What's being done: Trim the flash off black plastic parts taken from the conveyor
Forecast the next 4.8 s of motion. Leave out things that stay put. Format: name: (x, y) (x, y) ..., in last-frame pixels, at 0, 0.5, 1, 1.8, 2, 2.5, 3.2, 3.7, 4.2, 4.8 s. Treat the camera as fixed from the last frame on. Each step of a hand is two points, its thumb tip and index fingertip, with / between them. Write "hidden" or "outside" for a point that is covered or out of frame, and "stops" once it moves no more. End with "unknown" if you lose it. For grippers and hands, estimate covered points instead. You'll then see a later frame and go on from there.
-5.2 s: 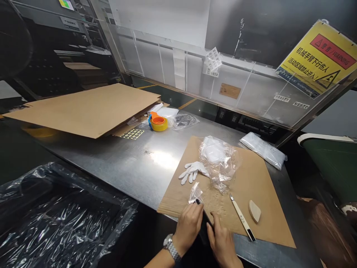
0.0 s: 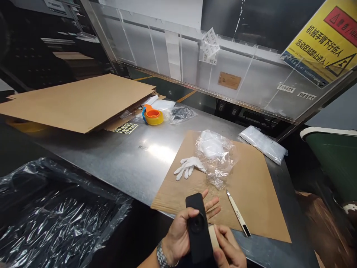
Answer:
black plastic housing: (199, 228) (194, 249) (192, 251) (192, 227) (182, 221) (192, 225) (187, 212) (179, 209) (178, 209) (176, 210)
beige wedge-shaped pad: (214, 238) (193, 235) (189, 243) (183, 256) (202, 228) (219, 199) stops
cream utility knife: (238, 214) (238, 214) (238, 214) (238, 214) (238, 214) (238, 214) (227, 242) (200, 265) (196, 265) (196, 266)
left hand: (199, 213)/(208, 191) (197, 205)/(216, 220) (201, 208)/(214, 208) (191, 202)/(198, 206) (184, 199)/(191, 201) (197, 217)/(199, 205) (180, 196)/(194, 201) (169, 194)/(174, 183) (167, 193)/(172, 184) (163, 197)/(167, 186)
right hand: (216, 252)/(212, 228) (205, 239)/(195, 224) (199, 238)/(191, 223) outside/(182, 257) (211, 239)/(205, 227) (223, 202)/(223, 192) (223, 225)/(221, 239) (192, 254)/outside (187, 254)/outside (185, 254)/outside

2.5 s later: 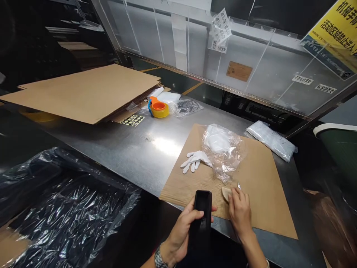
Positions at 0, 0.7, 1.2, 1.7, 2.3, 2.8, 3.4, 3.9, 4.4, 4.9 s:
black plastic housing: (201, 219) (196, 206) (188, 202) (187, 202) (185, 203) (183, 204) (176, 205) (175, 206) (179, 204) (188, 207)
cream utility knife: (240, 192) (236, 236) (209, 255) (205, 255) (205, 256) (201, 255) (201, 249) (202, 248) (211, 241) (208, 239)
left hand: (206, 211)/(208, 199) (189, 190)/(203, 196) (179, 187)/(182, 177) (177, 187)/(180, 177) (173, 190)/(176, 179) (169, 192)/(172, 180) (159, 201)/(160, 182) (155, 210)/(158, 187) (162, 197)/(166, 181) (177, 194)/(188, 188)
right hand: (230, 197)/(230, 187) (232, 220)/(230, 233) (202, 247)/outside (198, 246)/outside (196, 246)/outside (195, 243)/(192, 267) (204, 247)/(198, 233) (209, 247)/(201, 233) (209, 240)/(204, 248) (197, 237)/(191, 232)

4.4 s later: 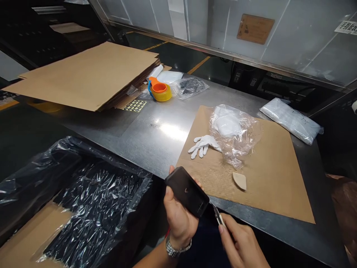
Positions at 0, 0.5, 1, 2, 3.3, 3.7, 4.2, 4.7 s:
black plastic housing: (187, 191) (198, 194) (200, 193) (200, 195) (199, 196) (202, 197) (203, 196) (203, 192)
cream utility knife: (224, 229) (221, 230) (232, 223) (246, 233) (245, 231) (244, 234) (245, 236) (230, 248)
left hand: (169, 184)/(173, 167) (185, 181)/(196, 175) (189, 178)/(203, 178) (189, 179)/(194, 167) (188, 180)/(192, 169) (194, 178)/(206, 176) (197, 177)/(202, 170) (193, 175)/(202, 167)
right hand: (222, 227)/(216, 233) (209, 224)/(202, 220) (221, 214)/(222, 226) (232, 231)/(228, 213) (231, 227)/(227, 210) (233, 224)/(235, 235) (232, 225)/(237, 238) (222, 224)/(221, 254)

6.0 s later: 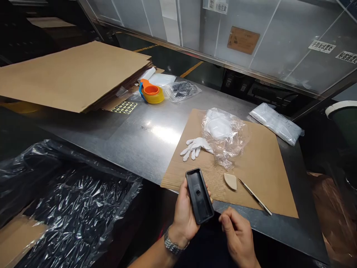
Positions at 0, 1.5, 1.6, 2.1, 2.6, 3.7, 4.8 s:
black plastic housing: (199, 196) (209, 205) (209, 207) (215, 228) (211, 222) (211, 181) (211, 180)
small clear plastic bag: hidden hidden hidden hidden hidden (228, 156) (226, 167)
left hand: (191, 178)/(204, 184) (205, 185)/(217, 196) (207, 186)/(220, 197) (211, 197)/(228, 224) (208, 195)/(221, 209) (209, 170)/(211, 169) (222, 160)/(221, 170)
right hand: (222, 216)/(219, 227) (205, 228)/(203, 206) (201, 237)/(198, 209) (216, 200)/(213, 193) (218, 206)/(217, 186) (237, 155)/(234, 152) (236, 165)/(234, 172)

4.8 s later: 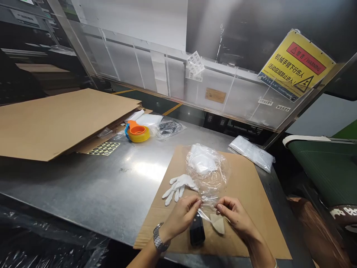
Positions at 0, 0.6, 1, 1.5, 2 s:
black plastic housing: (196, 227) (196, 227) (196, 227) (199, 232) (191, 247)
small clear plastic bag: (208, 208) (199, 214) (192, 212) (179, 213) (178, 211)
left hand: (204, 201)/(203, 212) (198, 217)/(195, 229) (183, 216)/(190, 211) (170, 219)/(174, 217) (177, 233)/(183, 228)
right hand: (217, 205)/(217, 212) (197, 225)/(207, 228) (195, 221)/(194, 222) (205, 240)/(204, 248) (201, 251)/(199, 257)

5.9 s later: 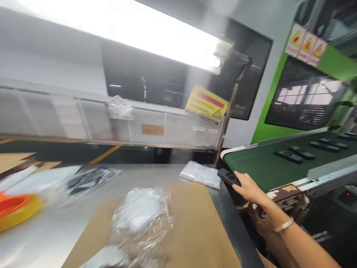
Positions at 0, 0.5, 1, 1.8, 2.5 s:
black plastic housing: (229, 178) outside outside outside outside
right hand: (234, 185)/(233, 175) outside outside outside outside

